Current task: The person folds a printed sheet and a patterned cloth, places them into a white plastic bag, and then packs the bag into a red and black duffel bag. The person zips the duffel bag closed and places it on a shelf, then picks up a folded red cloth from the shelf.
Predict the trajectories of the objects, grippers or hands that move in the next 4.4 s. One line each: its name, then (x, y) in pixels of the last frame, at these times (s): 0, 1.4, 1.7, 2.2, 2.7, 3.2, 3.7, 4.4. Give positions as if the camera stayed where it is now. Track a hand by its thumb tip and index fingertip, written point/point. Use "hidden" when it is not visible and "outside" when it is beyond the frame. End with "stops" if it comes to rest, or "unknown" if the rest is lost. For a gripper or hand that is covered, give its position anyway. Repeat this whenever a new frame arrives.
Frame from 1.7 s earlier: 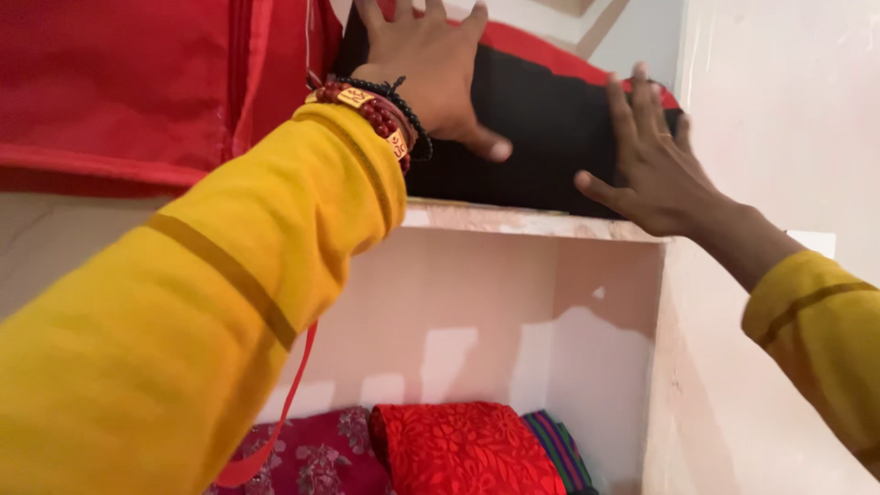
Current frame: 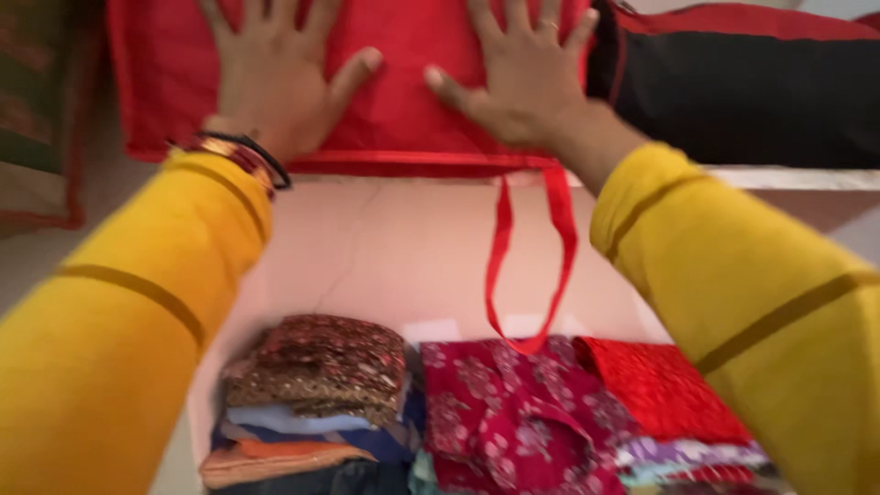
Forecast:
large red storage bag: (357, 62) (334, 16) (323, 9) (318, 16) (314, 14) (319, 33) (326, 51) (325, 55)
left hand: (377, 53)/outside (478, 228)/(487, 204) (532, 191)/(530, 174) (543, 163)/(538, 157) (543, 182)/(561, 134) (542, 172)/(529, 159) (560, 137)/(559, 127) (542, 134)/(545, 120)
right hand: (434, 82)/outside (562, 202)/(561, 188) (565, 184)/(541, 192) (555, 190)/(539, 200) (573, 98)/(592, 90) (586, 161)/(578, 105) (572, 178)/(561, 156) (534, 174)/(525, 167)

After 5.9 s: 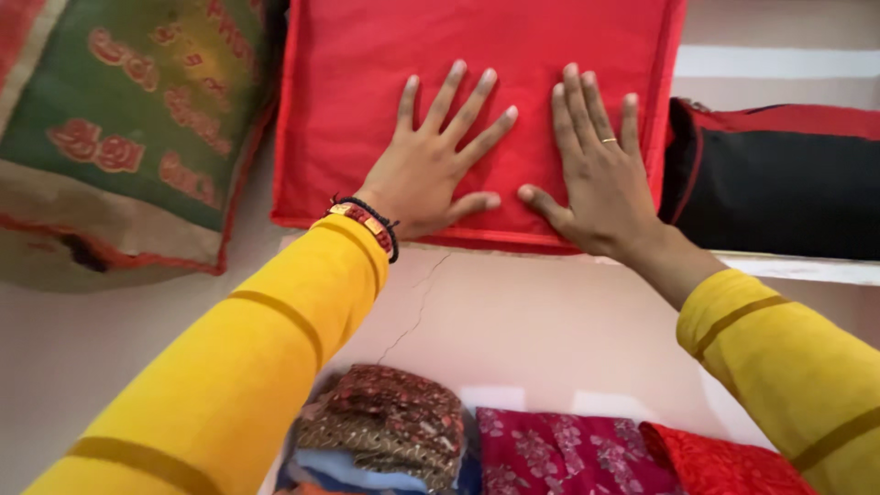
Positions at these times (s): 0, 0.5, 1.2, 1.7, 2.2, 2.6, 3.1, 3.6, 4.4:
large red storage bag: (474, 89) (476, 114) (453, 204) stops
folded cloth stack with red top: (726, 467) (726, 467) (726, 467) (726, 467) (726, 467) (726, 467) (726, 467) (794, 476) (796, 464)
left hand: (503, 203)/(516, 108) (413, 205)/(485, 164) (512, 267)/(552, 228) (591, 380)/(639, 339) (692, 479)/(709, 430) outside/(726, 443) outside/(758, 456) outside/(741, 476) outside/(743, 473)
right hand: (516, 191)/(563, 87) (514, 255)/(532, 136) (573, 277)/(564, 192) (662, 360)/(633, 299) (734, 445)/(703, 394) (748, 473)/(737, 435) outside/(833, 487) outside outside

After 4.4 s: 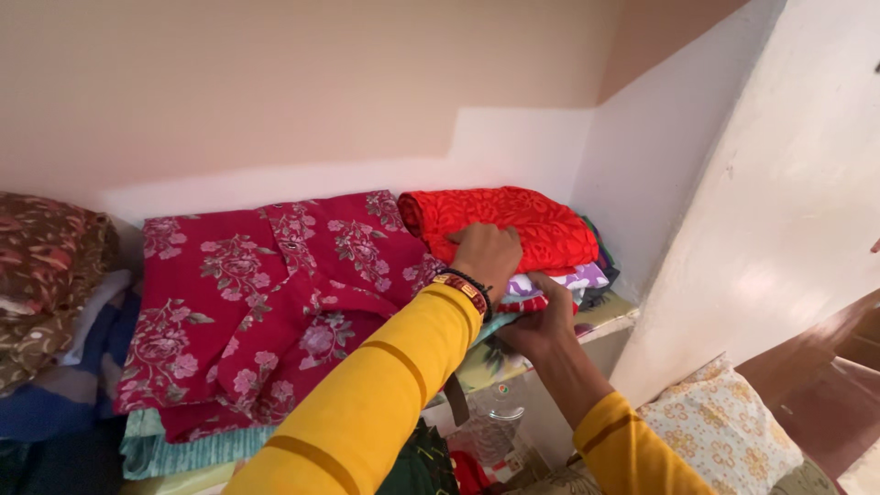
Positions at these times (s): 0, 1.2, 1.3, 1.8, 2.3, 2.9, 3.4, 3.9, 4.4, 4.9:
folded cloth stack with red top: (509, 238) hidden hidden outside outside outside outside outside outside outside
left hand: (490, 273)/(497, 237) outside outside (691, 346)/(689, 356) outside outside outside outside/(567, 479) outside/(574, 482) outside/(584, 487)
right hand: (531, 274)/(500, 279) outside/(872, 189) outside/(879, 206) outside outside outside outside outside outside outside

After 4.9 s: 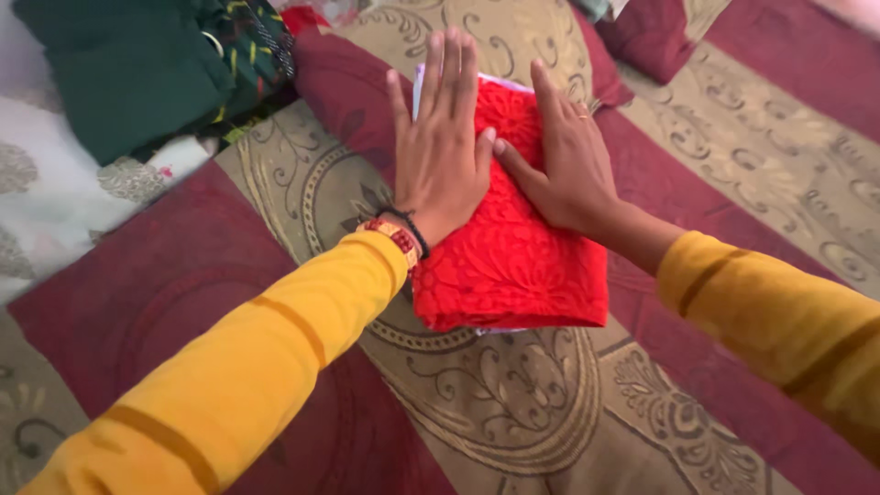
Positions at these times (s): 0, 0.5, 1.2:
left hand: (490, 130)/(464, 35) (583, 113)/outside (661, 220)/outside
right hand: (501, 143)/(544, 58) outside unknown

